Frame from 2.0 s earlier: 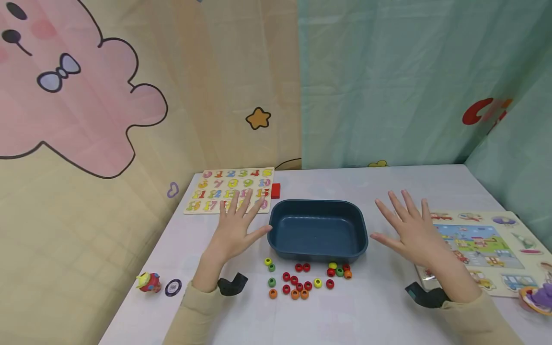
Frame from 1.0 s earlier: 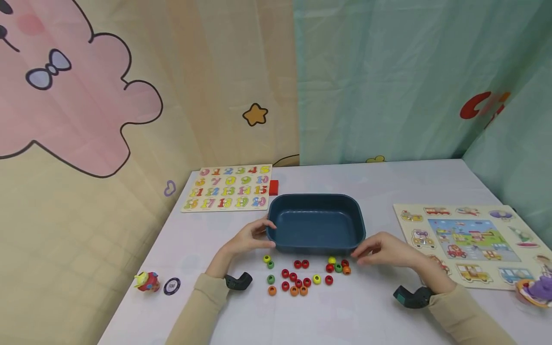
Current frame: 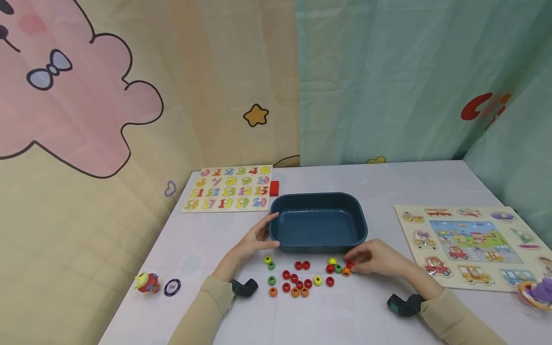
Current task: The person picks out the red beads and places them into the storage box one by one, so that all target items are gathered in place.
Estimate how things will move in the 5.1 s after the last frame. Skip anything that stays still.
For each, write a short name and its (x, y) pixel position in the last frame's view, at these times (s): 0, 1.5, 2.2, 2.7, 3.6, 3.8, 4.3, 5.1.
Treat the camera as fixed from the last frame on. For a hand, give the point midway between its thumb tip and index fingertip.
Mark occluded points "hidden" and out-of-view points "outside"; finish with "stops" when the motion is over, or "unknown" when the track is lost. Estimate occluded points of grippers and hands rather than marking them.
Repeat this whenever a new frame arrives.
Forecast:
red bead: (349, 265) (286, 215) (287, 220) stops
red bead: (330, 268) (330, 268) (330, 268) (330, 268) (330, 269) (329, 270) (329, 270) (299, 210)
right hand: (348, 268) (284, 214) (286, 212) (312, 232) (328, 274) (328, 274) (327, 275) (297, 212)

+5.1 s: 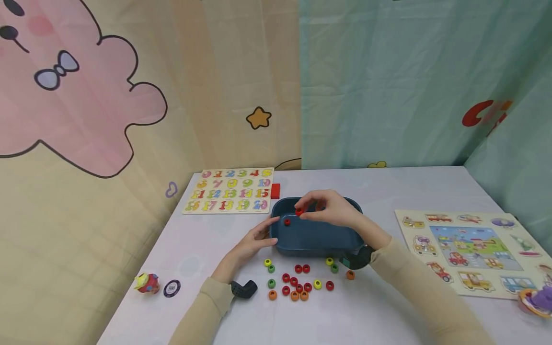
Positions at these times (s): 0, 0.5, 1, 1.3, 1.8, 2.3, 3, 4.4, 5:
red bead: (299, 212) (291, 212) (293, 220) stops
red bead: (329, 286) (329, 286) (329, 286) (329, 286) (329, 286) (329, 286) (329, 284) (302, 220) (300, 222)
right hand: (297, 214) (288, 213) (291, 220) (289, 214) (315, 230) (328, 279) (326, 286) (299, 220) (297, 209)

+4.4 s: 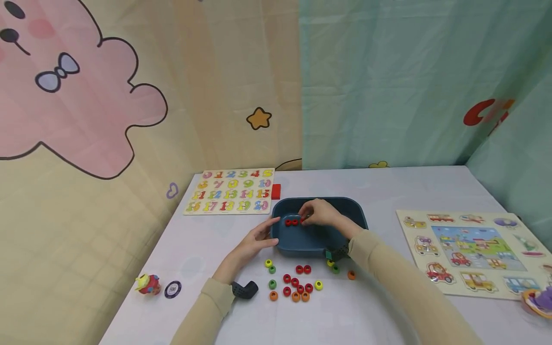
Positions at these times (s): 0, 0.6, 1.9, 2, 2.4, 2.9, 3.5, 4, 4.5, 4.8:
red bead: (307, 269) (307, 269) (307, 268) (307, 268) (304, 269) (299, 206) (309, 213) (306, 221) stops
right hand: (299, 221) (298, 209) (303, 270) (303, 271) (301, 270) (298, 208) (306, 216) (304, 215) (303, 224) (299, 261)

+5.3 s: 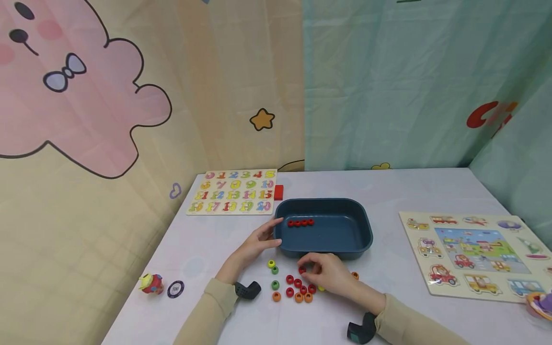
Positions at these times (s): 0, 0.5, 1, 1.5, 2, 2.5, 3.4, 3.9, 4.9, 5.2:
red bead: (302, 270) (301, 271) (309, 216) (317, 215) (315, 221) stops
red bead: (290, 279) (290, 279) (290, 279) (290, 279) (290, 279) (290, 279) (290, 278) (289, 277) (288, 220) (291, 224)
right hand: (298, 273) (297, 275) (306, 219) (313, 216) (314, 221) (312, 209) (284, 281) (284, 280) (286, 223) (287, 227)

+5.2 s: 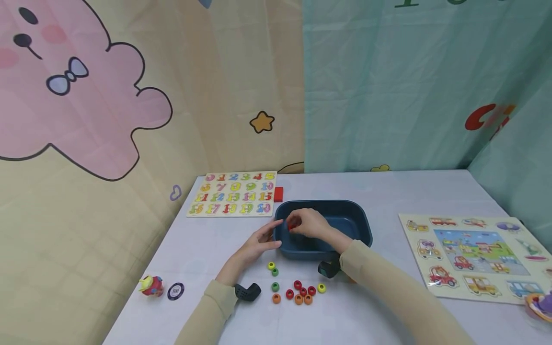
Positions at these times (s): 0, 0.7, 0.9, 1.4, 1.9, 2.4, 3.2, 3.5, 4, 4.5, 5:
red bead: (298, 285) (298, 285) (298, 285) (298, 285) (298, 285) (296, 283) (296, 238) (293, 223) (296, 227) (296, 230) (297, 231)
right hand: (286, 229) (286, 229) (286, 226) (290, 258) (292, 284) (291, 285) (291, 241) (293, 223) (293, 230) (291, 232) (292, 223)

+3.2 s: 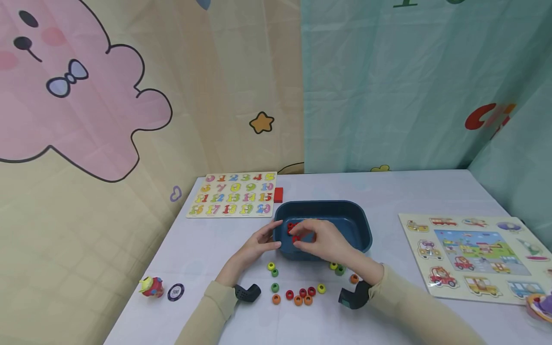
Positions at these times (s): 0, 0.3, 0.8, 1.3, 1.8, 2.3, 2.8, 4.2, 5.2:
red bead: (296, 239) (293, 223) (295, 227) (296, 231) stops
red bead: (311, 291) (311, 291) (311, 291) (311, 291) (311, 291) (311, 291) (311, 291) (303, 227) (302, 231)
right hand: (291, 242) (293, 224) (292, 230) (291, 232) (292, 223) (296, 265) (306, 293) (300, 227) (297, 231)

